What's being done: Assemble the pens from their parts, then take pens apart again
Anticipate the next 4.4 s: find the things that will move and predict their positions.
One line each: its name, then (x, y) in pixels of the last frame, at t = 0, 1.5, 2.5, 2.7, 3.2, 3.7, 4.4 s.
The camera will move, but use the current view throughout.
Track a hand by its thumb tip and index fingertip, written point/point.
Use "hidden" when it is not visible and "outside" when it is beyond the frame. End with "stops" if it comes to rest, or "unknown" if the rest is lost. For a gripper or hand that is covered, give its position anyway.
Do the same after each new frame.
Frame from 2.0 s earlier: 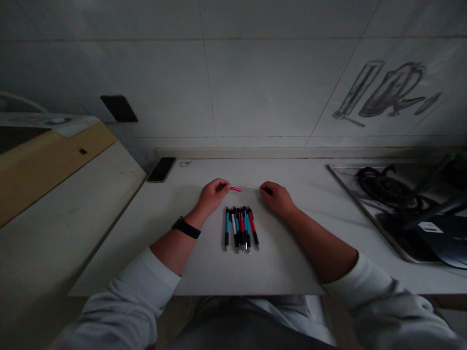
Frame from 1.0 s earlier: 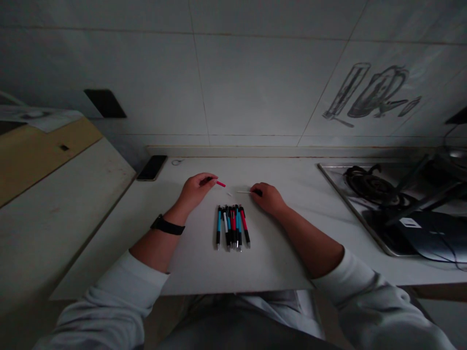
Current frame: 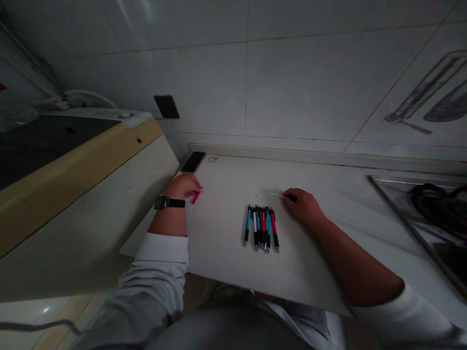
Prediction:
red pen barrel: (196, 195) (208, 200) stops
black pen grip section: (290, 197) (277, 195) (248, 177) (252, 180) (255, 183) (256, 190) (251, 187)
thin white pen refill: (277, 194) (288, 183) (251, 166) (256, 170) (264, 174) (273, 184) (285, 176)
left hand: (205, 192)/(199, 189) (271, 201)/(270, 196) (254, 180)/(252, 183) (257, 184)/(255, 184) (258, 187)/(259, 185) (263, 193)/(265, 190) (259, 189)/(260, 188)
right hand: (286, 199)/(283, 198) (281, 190)/(282, 191) (303, 185)/(302, 184) (312, 183)/(311, 182) (301, 178)/(298, 176) (274, 184)/(271, 183) (284, 175)/(281, 176)

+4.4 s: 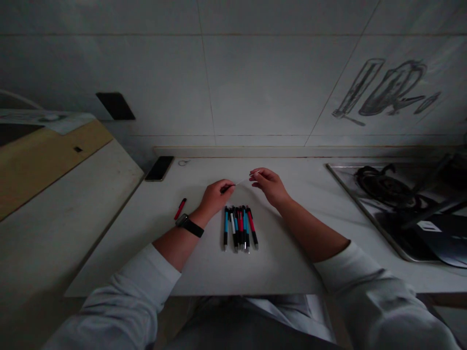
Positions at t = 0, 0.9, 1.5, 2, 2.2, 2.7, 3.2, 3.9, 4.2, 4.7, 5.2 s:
black pen grip section: (226, 188) (226, 188) (223, 185) (225, 186) (224, 186) (225, 186) (229, 190) (240, 186) stops
right hand: (256, 172)/(254, 174) (259, 171)/(257, 169) (233, 181)/(234, 182) (251, 181)/(250, 180) (248, 181)/(249, 179) (249, 180)/(248, 179) (237, 188)/(240, 196) (245, 183)/(246, 193) (243, 185)/(245, 196) (242, 186)/(242, 191) (241, 189)/(241, 187)

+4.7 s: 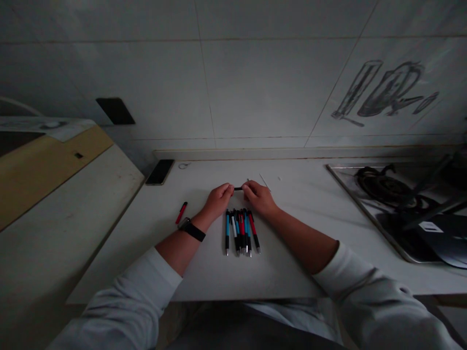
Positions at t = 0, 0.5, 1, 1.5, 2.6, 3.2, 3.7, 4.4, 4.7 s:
black pen grip section: (238, 189) (240, 189) (242, 185) (241, 188) (241, 186) (218, 179) (210, 180) stops
silver pen tip: hidden (233, 189) hidden hidden hidden (192, 180) stops
left hand: (233, 187)/(230, 197) (233, 188)/(230, 198) (228, 183)/(228, 194) (192, 172)/(188, 176) (204, 173)/(198, 178) (218, 183)/(216, 186) (212, 183)/(208, 184) stops
right hand: (243, 188)/(243, 194) (242, 192)/(242, 190) (245, 189)/(244, 187) (244, 190)/(244, 188) (247, 186)/(243, 183) (257, 175)/(254, 170) (266, 182)/(266, 177) (264, 183)/(264, 183) (262, 182)/(264, 183)

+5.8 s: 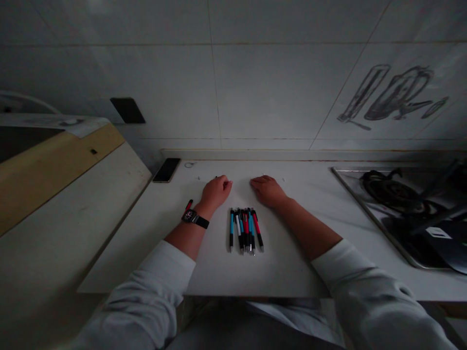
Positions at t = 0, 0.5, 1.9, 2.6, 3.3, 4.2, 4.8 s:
red pen with black clicker: (257, 227) (257, 227) (259, 227) (247, 194) (244, 190) stops
black pen grip section: (260, 240) (260, 240) (260, 239) (260, 215) (259, 192) stops
left hand: (230, 183)/(228, 187) (229, 183)/(228, 186) (229, 179)/(227, 186) (245, 199)/(247, 197) (236, 191)/(237, 192) stops
right hand: (255, 188)/(250, 183) (243, 188)/(240, 185) (259, 214)/(257, 205) (251, 198)/(248, 194) (256, 193)/(251, 193) (256, 193)/(255, 191) (255, 196)/(255, 191)

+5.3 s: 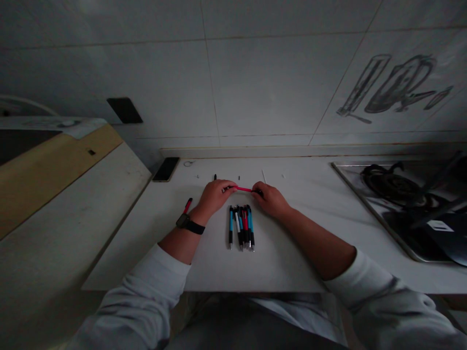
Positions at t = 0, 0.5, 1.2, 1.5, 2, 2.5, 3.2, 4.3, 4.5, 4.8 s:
red pen with black clicker: (241, 189) (240, 188) (236, 189) (236, 193) (232, 188) (207, 179) (192, 210) (177, 211) stops
thin white pen refill: hidden hidden (253, 189) (251, 186) (250, 186) (251, 186) (250, 187) (250, 187) (250, 185) (251, 180)
left hand: (236, 189)/(237, 188) (235, 189)/(237, 187) (231, 189)/(234, 188) (233, 191)/(235, 191) (229, 190)/(231, 189) (203, 177)/(198, 172) (198, 199)/(199, 198) (184, 205)/(184, 200) (182, 205)/(181, 201) (199, 184)/(195, 184)

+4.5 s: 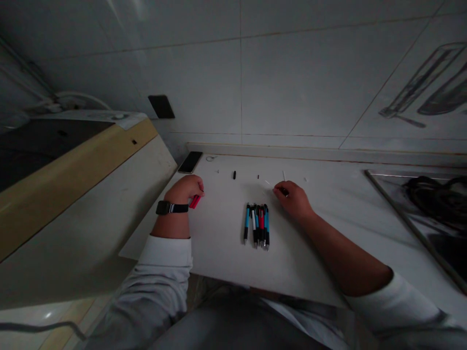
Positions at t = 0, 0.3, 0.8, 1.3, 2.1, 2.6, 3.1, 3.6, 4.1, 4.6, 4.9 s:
black pen grip section: (284, 192) (278, 193) (268, 193) (256, 192) stops
thin white pen refill: (269, 185) (272, 179) (284, 179) (282, 185) (304, 169) (290, 175) stops
left hand: (202, 196)/(201, 193) (219, 179)/(216, 178) (269, 200)/(267, 192) (264, 194)/(264, 191) (260, 193)/(261, 193) stops
right hand: (275, 190)/(275, 192) (273, 186)/(273, 189) (273, 186)/(273, 188) (270, 189)/(271, 189) (299, 172)/(297, 170) (290, 178)/(290, 175) (290, 181)/(287, 178) (288, 182)/(285, 178) (273, 188)/(271, 187) (262, 191)/(264, 194) (262, 193)/(264, 193)

